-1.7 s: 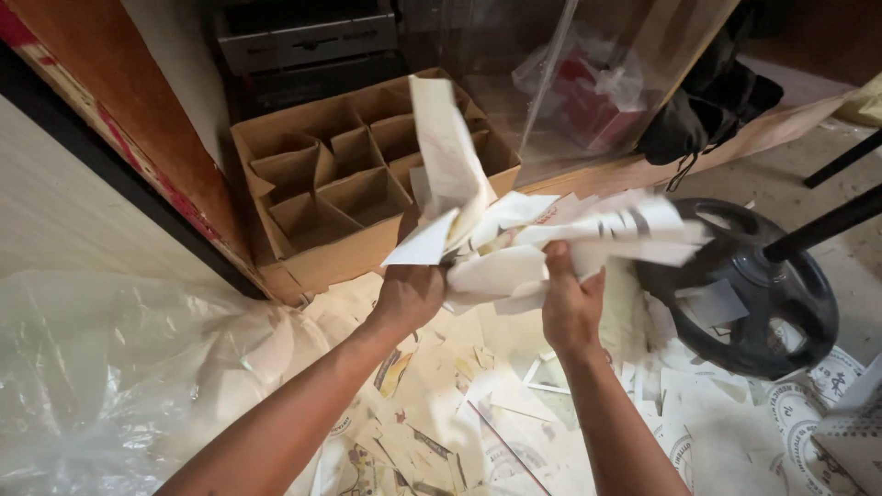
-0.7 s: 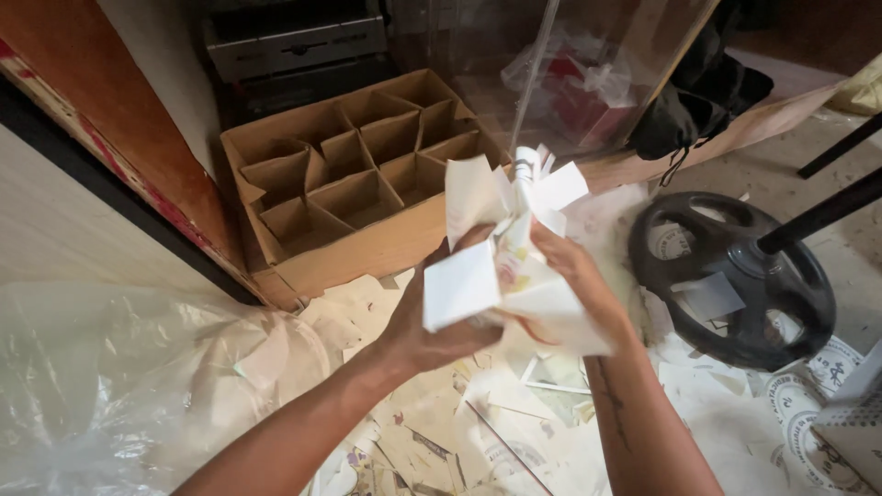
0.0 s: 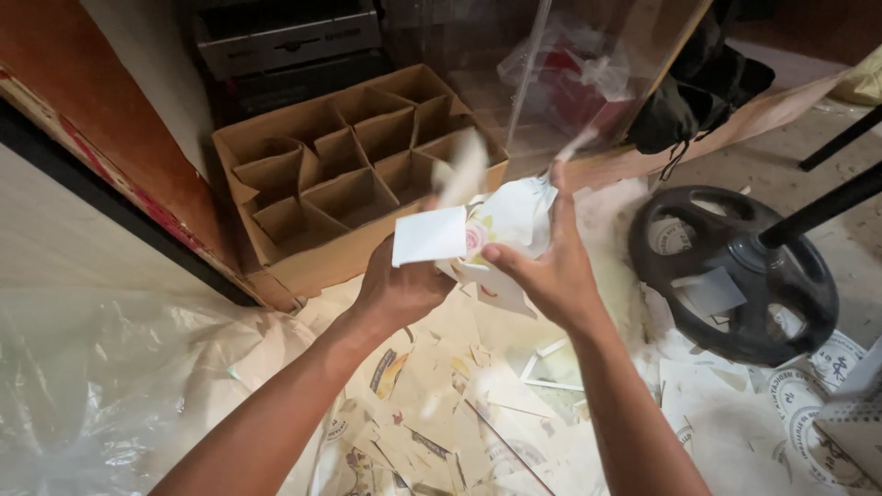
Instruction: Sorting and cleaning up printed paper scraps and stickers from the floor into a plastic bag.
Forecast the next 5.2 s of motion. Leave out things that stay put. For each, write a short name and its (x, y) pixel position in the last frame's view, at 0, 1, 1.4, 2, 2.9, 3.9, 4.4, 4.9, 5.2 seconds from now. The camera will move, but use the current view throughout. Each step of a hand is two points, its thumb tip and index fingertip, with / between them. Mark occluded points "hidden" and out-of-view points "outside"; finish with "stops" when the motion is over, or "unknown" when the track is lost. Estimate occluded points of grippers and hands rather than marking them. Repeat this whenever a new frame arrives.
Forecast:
crumpled bundle of paper scraps: (489, 237) (238, 308) outside (139, 405) (181, 387) hidden hidden hidden hidden
large translucent plastic bag: (117, 393) (117, 393) (117, 393) outside outside (40, 492) (138, 415) stops
left hand: (461, 259)/(439, 197) (120, 424)/(17, 272) outside (115, 446)/(68, 409) (176, 432)/(135, 374) (233, 397)/(220, 372) (176, 393)/(162, 364) (366, 293)/(358, 291) (449, 300)/(428, 301)
right hand: (484, 248)/(561, 160) (137, 221)/(154, 271) outside (110, 387)/outside (193, 374)/(140, 336) (237, 435)/(236, 417) (249, 398)/(205, 372) (419, 325)/(405, 298) (516, 295)/(511, 279)

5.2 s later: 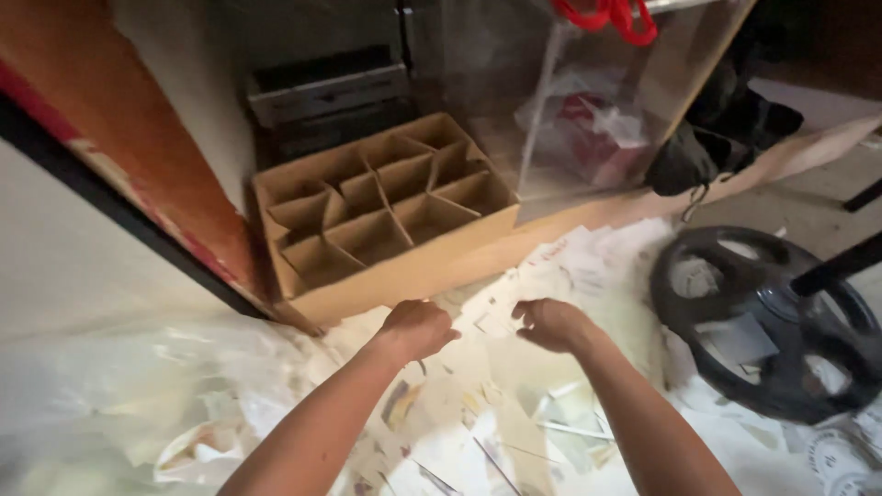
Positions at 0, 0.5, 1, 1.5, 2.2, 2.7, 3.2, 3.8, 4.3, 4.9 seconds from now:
stack of sheets with yellow 20 logos: hidden hidden hidden hidden (466, 348) (513, 327) (493, 298) (518, 289) (500, 318) (492, 296)
sheet with yellow 20 logo: hidden hidden hidden hidden hidden hidden hidden hidden (514, 328) (499, 300)
left hand: (451, 337)/(432, 337) (435, 367)/(427, 359) (441, 389)/(440, 365) (454, 392)/(456, 376) (449, 338)/(446, 316) (424, 312)/(414, 319) (431, 302)/(418, 285) (430, 294)/(421, 289) (431, 294)/(461, 295) (433, 302)/(436, 280)
right hand: (520, 334)/(517, 317) (549, 322)/(547, 313) (539, 328)/(536, 321) (541, 334)/(539, 326) (499, 334)/(503, 321) (528, 296)/(533, 292) (534, 265)/(535, 257) (557, 265)/(559, 257) (550, 286)/(564, 280) (558, 282)/(560, 275)

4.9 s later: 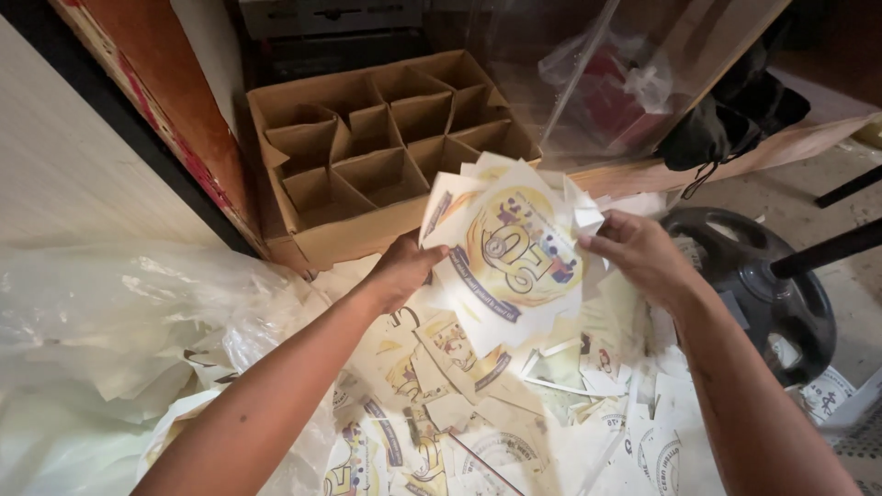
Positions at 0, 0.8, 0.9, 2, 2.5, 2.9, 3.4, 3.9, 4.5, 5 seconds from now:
stack of sheets with yellow 20 logos: (510, 251) (493, 223) (492, 223) (491, 219) (486, 217) (473, 208) (481, 209) (499, 209) (521, 262) (489, 258)
sheet with yellow 20 logo: (517, 255) (510, 234) (511, 234) (517, 236) (514, 245) (648, 147) (509, 227) (528, 212) (528, 259) (492, 246)
left hand: (449, 250)/(451, 229) (436, 231)/(446, 218) (435, 231)/(445, 217) (418, 217)/(433, 205) (413, 213)/(434, 207) (409, 209)/(426, 206) (422, 212)/(437, 198) (435, 222)/(440, 198) (395, 198)/(451, 221) (457, 255)/(449, 241)
right hand: (582, 243)/(581, 236) (582, 238)/(583, 242) (576, 242)/(578, 244) (573, 249)/(591, 254) (573, 249)/(575, 249) (676, 197)/(655, 189) (552, 235)/(563, 231) (580, 225)/(577, 216) (577, 256)/(580, 243) (528, 215)/(534, 206)

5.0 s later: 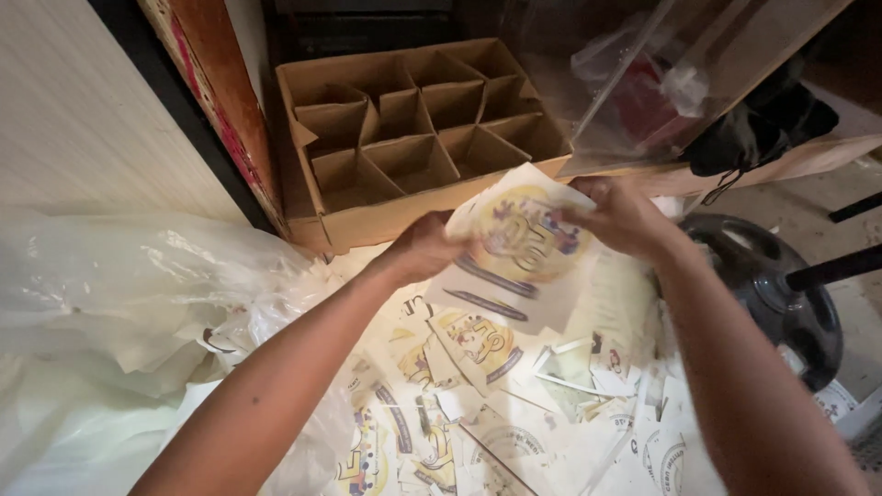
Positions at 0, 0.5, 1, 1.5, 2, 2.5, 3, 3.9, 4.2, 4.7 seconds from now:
stack of sheets with yellow 20 logos: (517, 248) (474, 229) (470, 225) (483, 237) (482, 224) (466, 225) (468, 226) (459, 239) (460, 236) (483, 219)
sheet with yellow 20 logo: (521, 237) (475, 217) (473, 211) (483, 221) hidden hidden hidden hidden hidden hidden
sheet with yellow 20 logo: hidden (532, 263) (520, 278) (578, 236) (474, 213) (462, 220) (465, 189) hidden hidden hidden
sheet with yellow 20 logo: hidden hidden hidden hidden (517, 306) (510, 290) (494, 217) (463, 226) (463, 227) hidden
sheet with yellow 20 logo: (480, 342) (480, 342) (480, 342) (480, 342) (480, 342) (480, 342) (480, 342) (458, 345) (540, 261) (489, 213)
left hand: (489, 242)/(477, 229) (441, 231)/(435, 233) (438, 229)/(430, 242) (453, 236)/(462, 227) (455, 217)/(440, 234) (440, 222)/(435, 226) (447, 215)/(451, 222) (437, 242)/(429, 242) (439, 234)/(427, 240) (465, 226)/(459, 219)
right hand: (559, 208)/(563, 199) (523, 334)/(532, 301) (541, 299)/(542, 291) (587, 262)/(580, 260) (558, 233)/(555, 228) (481, 316)/(486, 293) (492, 273)/(484, 243) (487, 336)/(500, 332) (566, 266)/(580, 272) (446, 277)/(461, 254)

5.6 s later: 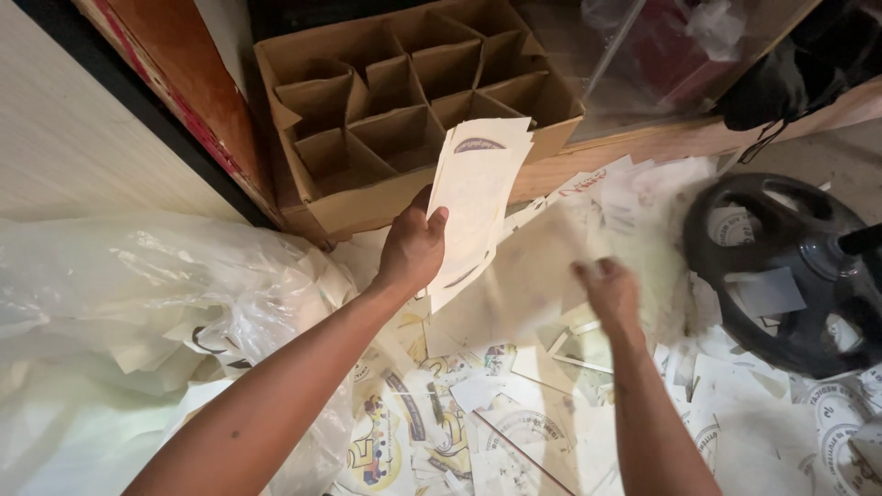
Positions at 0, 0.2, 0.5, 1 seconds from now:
stack of sheets with yellow 20 logos: (473, 207) (475, 208) (476, 196) (476, 189)
sheet with yellow 20 logo: (535, 273) (606, 223) (506, 189) (480, 183)
left hand: (447, 210)/(436, 225) (451, 211)/(439, 222) (466, 200)/(461, 218) (448, 203)/(440, 205)
right hand: (578, 265)/(592, 267) (604, 225)/(617, 230) (489, 241)/(504, 240) (521, 248)/(530, 251)

